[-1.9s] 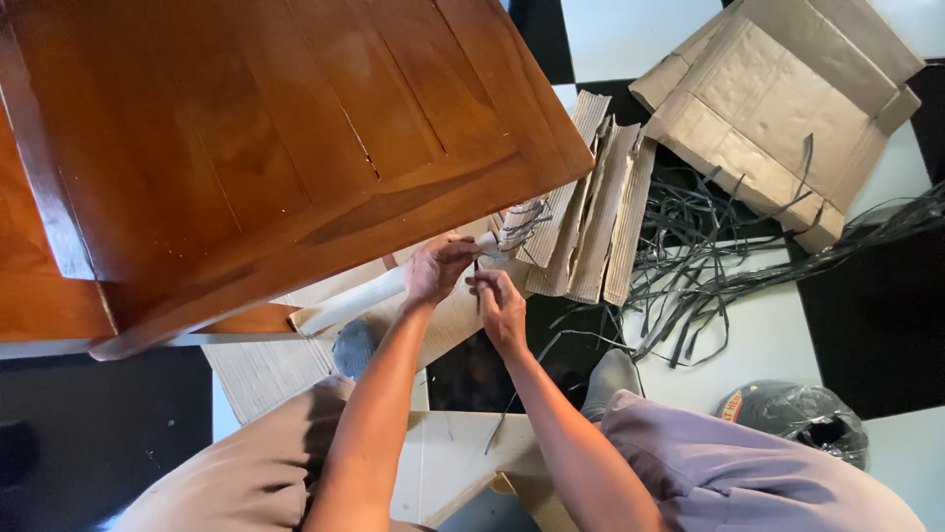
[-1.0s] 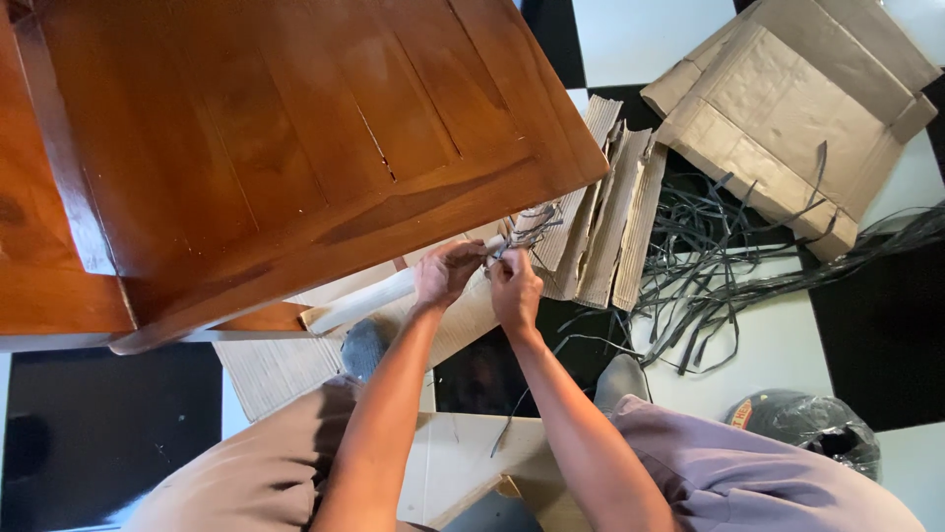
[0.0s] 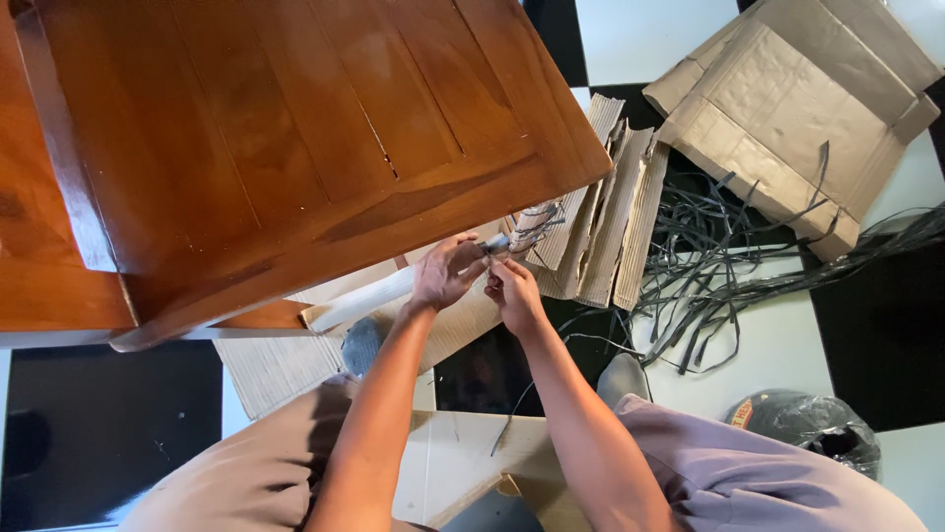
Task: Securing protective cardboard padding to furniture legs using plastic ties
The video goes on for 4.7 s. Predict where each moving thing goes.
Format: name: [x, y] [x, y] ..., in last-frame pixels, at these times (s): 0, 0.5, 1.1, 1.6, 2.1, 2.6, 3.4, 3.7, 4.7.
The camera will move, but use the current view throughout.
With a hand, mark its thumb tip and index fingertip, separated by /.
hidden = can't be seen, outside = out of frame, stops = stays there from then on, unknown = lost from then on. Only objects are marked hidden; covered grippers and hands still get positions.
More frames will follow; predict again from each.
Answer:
left hand: [484, 264]/[480, 258] [474, 236]/[470, 247] [462, 227]/[450, 240] [479, 246]/[476, 255] [483, 248]/[483, 258] [483, 256]/[486, 247] [480, 256]/[482, 246] stops

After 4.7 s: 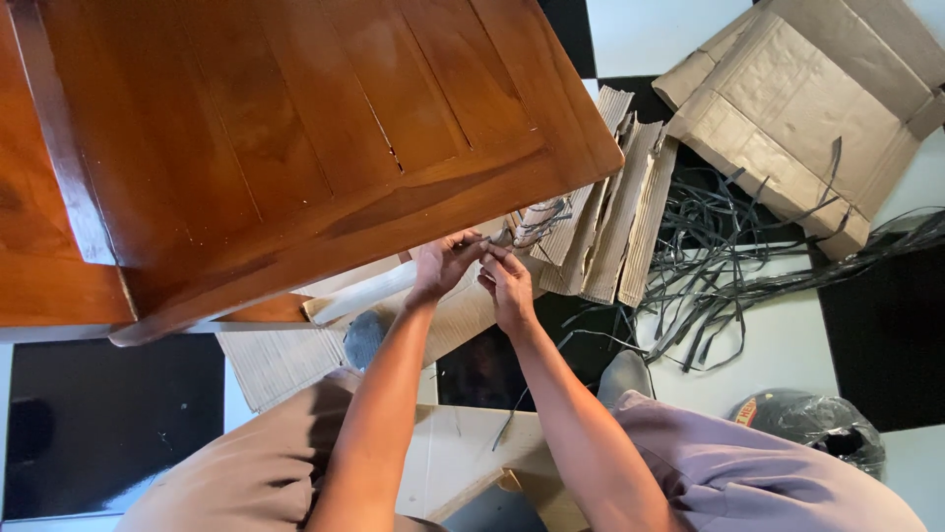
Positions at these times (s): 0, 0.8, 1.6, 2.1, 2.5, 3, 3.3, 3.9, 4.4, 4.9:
black plastic tie: hidden hidden hidden hidden hidden [545, 292] [532, 300] [524, 333] [500, 328] [456, 310]
long black plastic strip: [558, 347] [558, 347] [558, 347] [558, 347] [549, 352] [504, 372] [468, 410] [480, 391] [465, 373] [465, 373]
left hand: [484, 247]/[483, 247] [478, 228]/[466, 240] [466, 228]/[469, 221] [517, 276]/[516, 278] [526, 335]/[524, 335] [507, 306]/[505, 315] [509, 316]/[509, 313] [497, 353]/[497, 347] [429, 259]/[431, 257] [416, 242]/[413, 241]
right hand: [482, 255]/[483, 246] [490, 269]/[492, 273] [488, 313]/[491, 312] [554, 317]/[556, 313] [550, 323]/[560, 301] [509, 330]/[504, 315] [498, 347]/[495, 340] [544, 298]/[535, 293] [496, 320]/[488, 323] [455, 282]/[449, 273]

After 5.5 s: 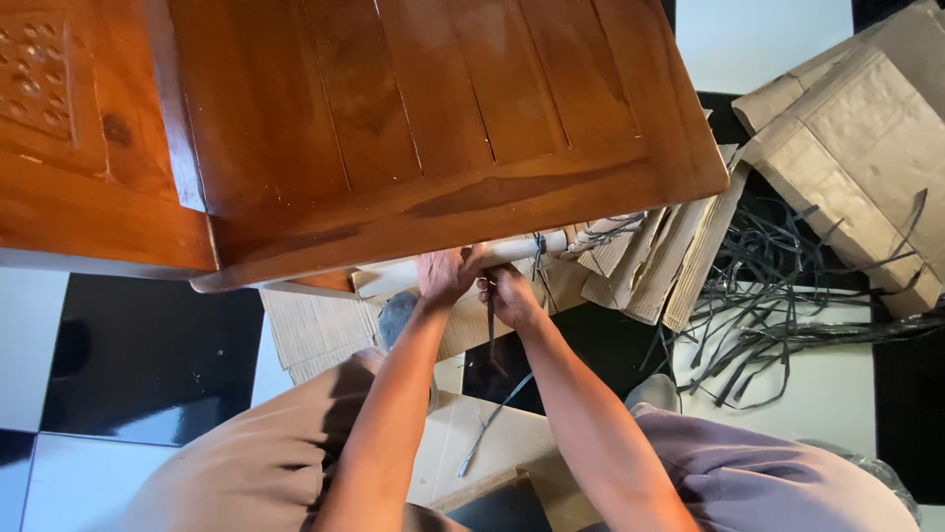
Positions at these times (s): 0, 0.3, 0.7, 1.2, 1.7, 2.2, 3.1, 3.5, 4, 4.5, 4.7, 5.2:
black plastic tie: [490, 303] [495, 302] [488, 271] [484, 246] [486, 243] [484, 255] [490, 262] [487, 260] [489, 268] [486, 266] [487, 262] [497, 261]
left hand: [480, 242]/[471, 255] [479, 235]/[460, 261] [481, 241]/[480, 247] [482, 254]/[477, 251] [483, 256]/[482, 252] [484, 249]/[469, 250] [487, 238]/[470, 254] [484, 240]/[475, 245] [489, 256]/[493, 249] stops
right hand: [488, 266]/[485, 259] [493, 274]/[487, 267] [492, 278]/[484, 286] [492, 233]/[487, 240] [490, 213]/[484, 235] [506, 266]/[497, 273] [492, 268]/[489, 268] [493, 274]/[489, 273] [492, 288]/[494, 289] [489, 277]/[482, 272] [490, 271]/[479, 264] [491, 260]/[500, 252]

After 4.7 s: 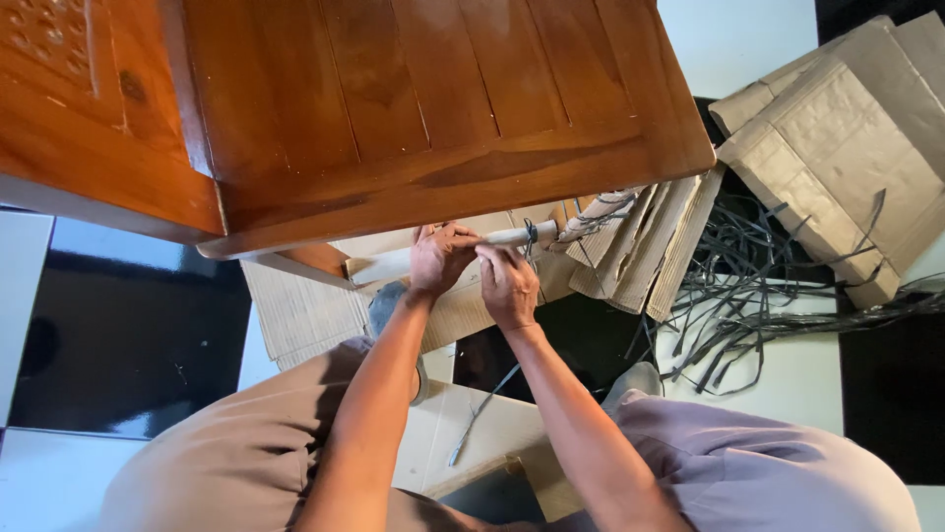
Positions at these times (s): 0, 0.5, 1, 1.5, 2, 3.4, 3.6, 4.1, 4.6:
left hand: [479, 250]/[486, 246] [482, 245]/[486, 243] [478, 245]/[481, 238] [482, 247]/[483, 244] [476, 247]/[479, 242] [463, 233]/[461, 236] [460, 229]/[454, 236] [459, 226]/[453, 238] [478, 241]/[472, 246]
right hand: [485, 255]/[474, 248] [485, 245]/[494, 237] [473, 268]/[463, 271] [488, 247]/[479, 246] [487, 252]/[487, 251] [478, 247]/[480, 248] [480, 255]/[480, 255] [484, 265]/[480, 265] [488, 244]/[485, 239]

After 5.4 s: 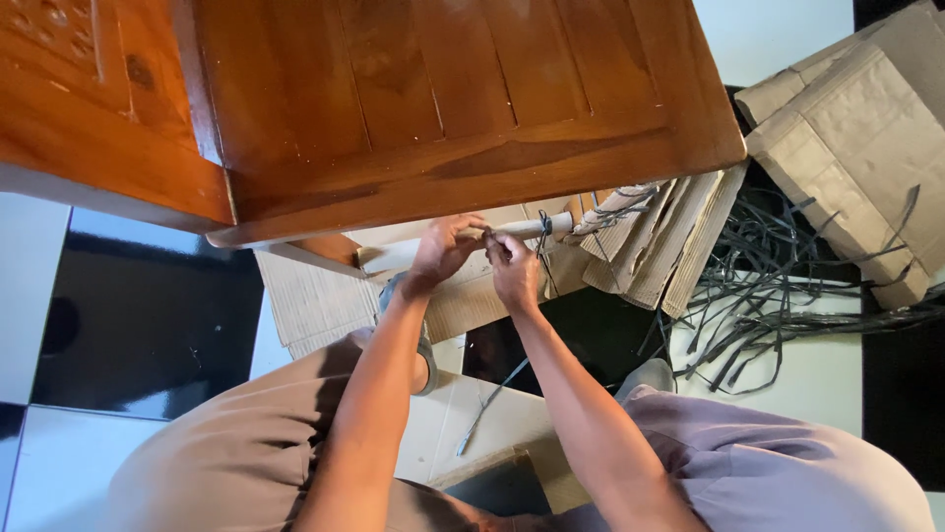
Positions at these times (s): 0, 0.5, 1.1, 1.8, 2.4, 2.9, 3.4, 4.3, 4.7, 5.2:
long black plastic strip: [521, 365] [521, 365] [521, 365] [521, 365] [521, 365] [521, 365] [521, 365] [521, 365] [521, 365] [570, 341]
left hand: [479, 241]/[494, 230] [488, 241]/[487, 235] [485, 238]/[490, 233] [481, 236]/[483, 229] [488, 239]/[487, 236] [488, 231]/[483, 241] [485, 226]/[481, 232] [492, 227]/[486, 239] [503, 243]/[503, 230] [571, 334]/[580, 332]
right hand: [489, 241]/[488, 240] [493, 240]/[500, 237] [487, 239]/[487, 234] [488, 243]/[486, 238] [486, 244]/[487, 238] [489, 246]/[487, 248] [491, 257]/[489, 260] [499, 295]/[498, 299] [556, 313]/[555, 312] [634, 326]/[642, 321]

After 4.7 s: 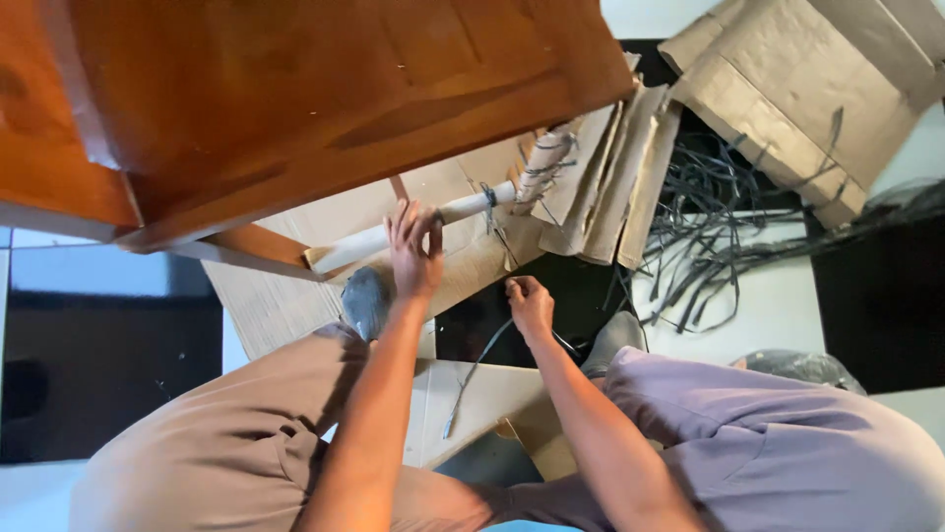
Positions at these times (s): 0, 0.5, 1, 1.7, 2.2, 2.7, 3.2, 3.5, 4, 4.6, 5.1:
long black plastic strip: [496, 334] [528, 309] [529, 310] [468, 350] stops
black plastic tie: hidden hidden [595, 269] [478, 287] [452, 285] [430, 273] [433, 280] [410, 279] [397, 280] [394, 241] [392, 212]
left hand: [440, 222]/[438, 209] [527, 302]/[535, 298] [529, 304]/[534, 302] [483, 275]/[480, 272] [457, 295]/[454, 289] [433, 293]/[433, 288] [371, 213]/[370, 208] [377, 215]/[372, 214] [373, 211]/[366, 218] [384, 210]/[383, 211] [386, 219]/[378, 218]
right hand: [510, 284]/[509, 284] [587, 284]/[594, 278] [587, 283]/[586, 274] [488, 301]/[489, 306] [443, 265]/[445, 263] [419, 258]/[422, 257] [424, 255]/[424, 250] [404, 242]/[401, 235] [391, 235]/[392, 234] [393, 236]/[394, 245] [389, 194]/[388, 204]

